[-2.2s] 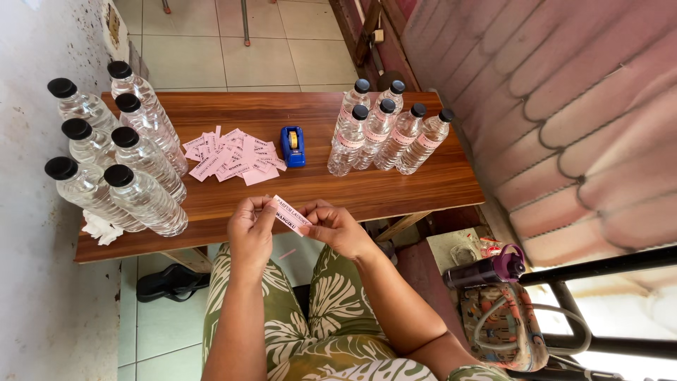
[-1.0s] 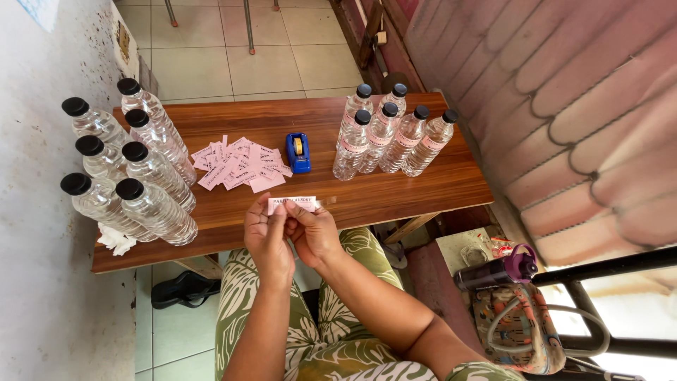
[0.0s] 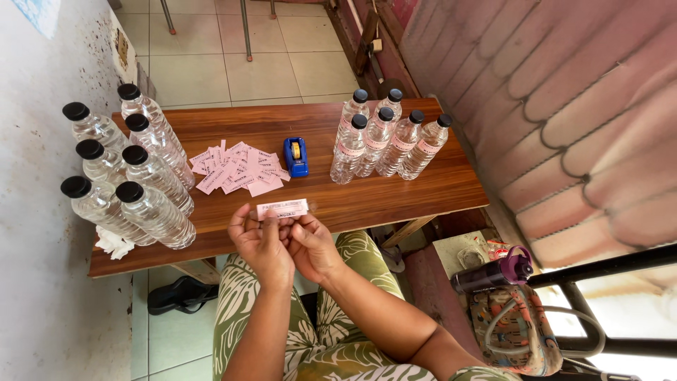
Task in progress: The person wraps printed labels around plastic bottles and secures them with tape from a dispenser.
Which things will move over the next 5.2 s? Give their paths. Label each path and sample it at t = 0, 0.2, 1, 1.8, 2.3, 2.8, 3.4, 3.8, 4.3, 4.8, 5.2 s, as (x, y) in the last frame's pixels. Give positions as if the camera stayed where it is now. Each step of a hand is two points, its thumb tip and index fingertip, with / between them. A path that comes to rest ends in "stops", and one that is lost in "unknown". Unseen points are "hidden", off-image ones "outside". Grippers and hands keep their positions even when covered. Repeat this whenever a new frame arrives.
pink printed label with clear tape: (282, 210) (293, 211) (277, 211) (278, 211) (280, 212) (282, 212) (281, 213) (276, 212) (278, 213) (269, 212) (267, 211)
left hand: (275, 210)/(247, 205) (284, 213)/(258, 207) (264, 214)/(238, 213) (267, 214)/(242, 213) (271, 215)/(244, 214) (270, 217)/(242, 216) (269, 218)/(243, 218) (263, 217)/(237, 217) (266, 217)/(241, 216) (256, 215)/(230, 216) (253, 216)/(226, 216)
right hand: (294, 226)/(289, 218) (297, 212)/(300, 215) (304, 215)/(309, 209) (312, 215)/(313, 211) (311, 208)/(314, 207) (318, 203)/(319, 201) (320, 206)/(320, 200) (319, 207)/(318, 200) (321, 207)/(320, 198) (325, 209)/(321, 195) (325, 216)/(316, 210)

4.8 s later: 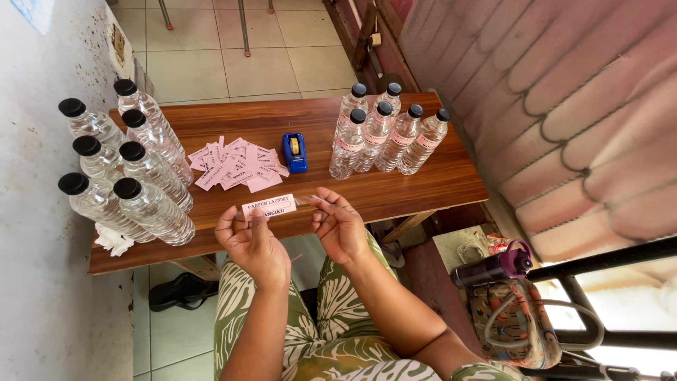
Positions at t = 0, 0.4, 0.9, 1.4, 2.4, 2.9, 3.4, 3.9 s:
pink printed label with clear tape: (269, 207) (266, 206) (291, 210) (331, 186) (302, 232) (304, 227) (305, 225) hidden
left hand: (256, 210)/(229, 212) (253, 211)/(226, 212) (283, 216)/(262, 213) (288, 217)/(261, 206) (294, 212)/(277, 190) (297, 216)/(284, 192) (297, 217)/(268, 192) (297, 214)/(317, 224)
right hand: (324, 204)/(320, 191) (325, 212)/(316, 206) (328, 195)/(323, 191) (320, 199)/(324, 195) (298, 227)/(304, 214) (311, 218)/(311, 202) (313, 213)/(313, 210) (311, 214)/(312, 212)

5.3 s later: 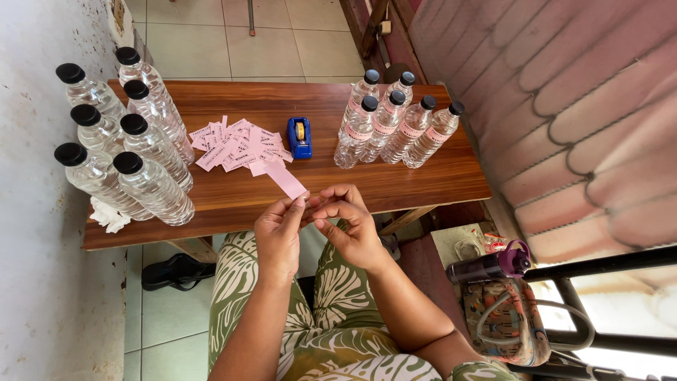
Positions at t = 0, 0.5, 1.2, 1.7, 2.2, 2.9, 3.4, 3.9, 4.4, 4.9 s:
pink printed label with clear tape: (286, 180) (287, 182) (288, 182) (288, 183) (288, 184) (287, 182) (284, 184) (284, 186) (288, 194) (290, 196)

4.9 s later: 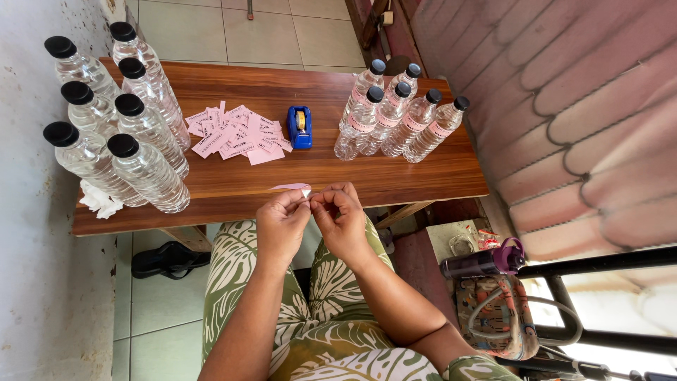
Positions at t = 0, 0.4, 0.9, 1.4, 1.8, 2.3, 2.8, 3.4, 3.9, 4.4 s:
pink printed label with clear tape: (291, 187) (282, 181) (279, 178) (279, 177) (275, 175) (274, 178) (279, 176) (272, 171) (273, 179) (278, 181)
left hand: (304, 206)/(308, 189) (301, 201)/(307, 187) (300, 202)/(304, 188) (298, 200)/(303, 184) (297, 200)/(300, 184) (295, 197)/(295, 179) (302, 199)/(303, 179) (306, 195)/(296, 181) stops
right hand: (315, 202)/(315, 202) (310, 205)/(310, 198) (306, 211)/(304, 196) (304, 216)/(304, 197) (306, 212)/(306, 194) (308, 206)/(309, 196) (306, 200)/(307, 203) (303, 206)/(306, 208) (309, 209)/(317, 218) (308, 204)/(308, 203)

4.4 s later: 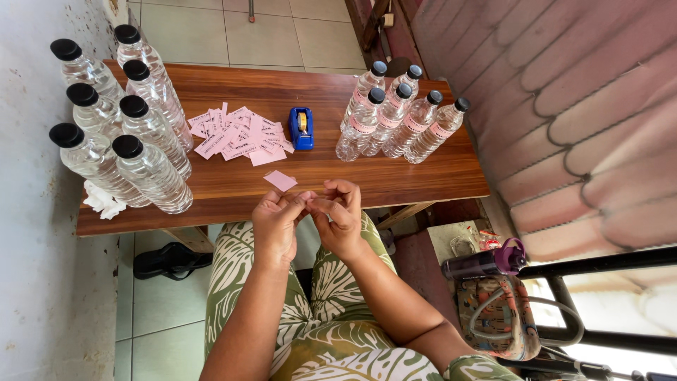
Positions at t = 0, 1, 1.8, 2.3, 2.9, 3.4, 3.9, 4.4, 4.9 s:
pink printed label with clear tape: (280, 181) hidden (286, 207) (300, 198) (300, 191) (303, 190) (317, 193) (320, 193) (314, 191)
left hand: (310, 192)/(298, 185) (300, 202)/(305, 193) (284, 193)/(290, 200) (293, 206)/(292, 181) (300, 189)/(287, 181) (303, 190)/(281, 177) (309, 194)/(287, 177) (304, 193)/(281, 176) (295, 191)/(273, 174)
right hand: (310, 204)/(310, 203) (300, 212)/(303, 217) (304, 215)/(308, 219) (327, 191)/(334, 195) (350, 178)/(358, 181) (319, 200)/(320, 192) (320, 191)/(320, 185) (318, 190)/(323, 190) (316, 188)/(321, 190)

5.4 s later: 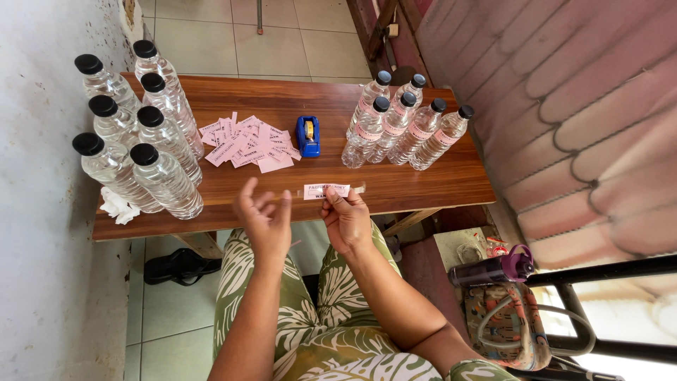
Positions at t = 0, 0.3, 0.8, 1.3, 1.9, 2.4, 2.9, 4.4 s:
pink printed label with clear tape: (326, 192) (320, 194) (277, 197) (178, 180) (211, 177) (246, 178) (239, 187) (239, 189)
clear plastic bottle with black cap: (169, 185) (169, 183) (168, 181) (167, 182) (204, 182) (233, 189) (226, 193) (225, 193)
left hand: (289, 195)/(254, 180) (207, 186)/(142, 201) (203, 182)/(140, 190) (195, 185)/(142, 189) (227, 190)/(184, 182) (256, 206)/(222, 189) (259, 199)/(205, 170) (223, 195)/(202, 173)
right hand: (327, 188)/(334, 191) (320, 190)/(327, 194) (278, 194)/(283, 192) (180, 179)/(183, 172) (208, 177)/(208, 167) (242, 176)/(243, 165) (236, 188)/(239, 179) (234, 191)/(242, 188)

